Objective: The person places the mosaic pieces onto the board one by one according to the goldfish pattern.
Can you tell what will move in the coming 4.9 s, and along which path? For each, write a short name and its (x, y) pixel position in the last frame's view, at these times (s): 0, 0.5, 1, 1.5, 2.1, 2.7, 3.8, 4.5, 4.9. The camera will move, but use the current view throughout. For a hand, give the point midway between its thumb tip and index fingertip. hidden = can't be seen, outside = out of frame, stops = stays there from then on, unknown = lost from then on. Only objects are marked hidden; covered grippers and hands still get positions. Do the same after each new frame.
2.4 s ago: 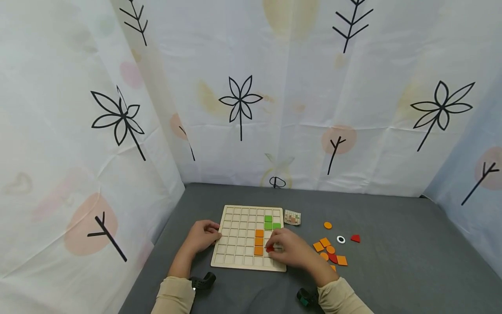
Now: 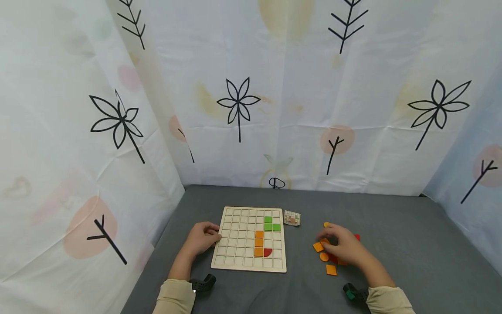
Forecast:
orange square tile: (324, 242) (324, 243) (323, 241) (320, 239) (285, 225) (253, 235) stops
right hand: (318, 244) (321, 245) (320, 244) (316, 241) (283, 229) (252, 238) (252, 238) (294, 246) (311, 251)

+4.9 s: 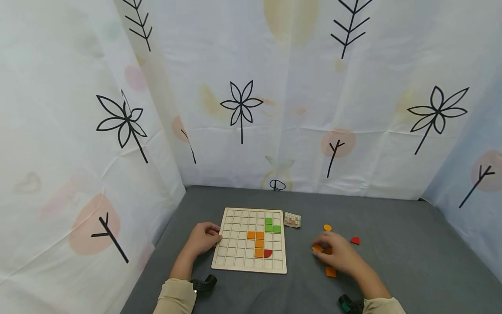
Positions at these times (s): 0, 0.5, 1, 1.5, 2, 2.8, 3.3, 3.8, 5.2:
orange square tile: (318, 249) (316, 250) (309, 247) (274, 237) (253, 243) stops
right hand: (311, 252) (313, 254) (305, 250) (272, 243) (250, 246) (248, 248) (264, 241) (306, 246) (340, 266)

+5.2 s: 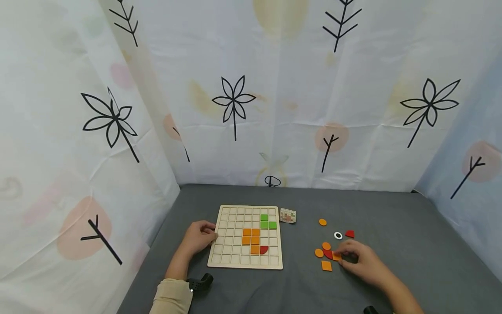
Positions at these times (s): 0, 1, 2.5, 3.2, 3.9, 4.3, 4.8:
orange square tile: (337, 256) (259, 243) (245, 249) stops
right hand: (335, 260) (258, 246) (245, 254) (297, 245) (326, 257) stops

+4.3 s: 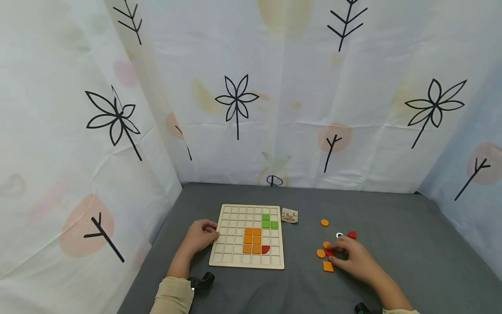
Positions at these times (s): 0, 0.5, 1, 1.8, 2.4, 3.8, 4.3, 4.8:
red quarter-circle tile: (329, 253) (328, 253) (310, 244) (243, 246) (238, 246) stops
right hand: (326, 256) (325, 256) (306, 249) (240, 251) (235, 253) (280, 235) (331, 235) (338, 240)

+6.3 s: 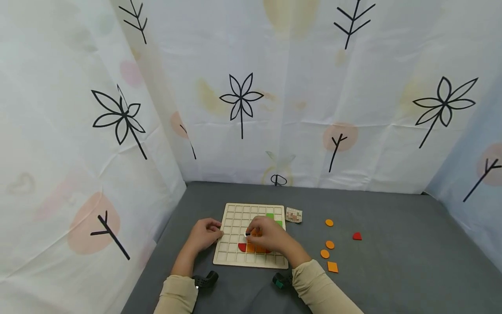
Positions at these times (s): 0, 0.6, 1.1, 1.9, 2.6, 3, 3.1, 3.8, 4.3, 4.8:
orange square tile: (333, 267) (333, 267) (333, 267) (333, 267) (333, 267) (333, 267) (332, 267) (329, 266) (283, 246) (252, 230)
right hand: (245, 239) (240, 243) (241, 241) (247, 237) (304, 248) (326, 263) (327, 268) (325, 269) (282, 249) (248, 235)

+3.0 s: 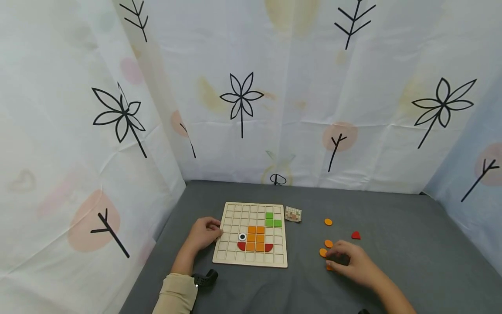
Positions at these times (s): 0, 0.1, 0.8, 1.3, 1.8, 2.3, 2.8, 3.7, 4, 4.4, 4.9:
orange square tile: (330, 266) (331, 266) (329, 265) (283, 245) (251, 229) (244, 230) stops
right hand: (325, 262) (327, 267) (324, 268) (281, 248) (248, 234) (242, 233) (242, 231) (266, 233) (298, 234) (340, 235) (357, 239)

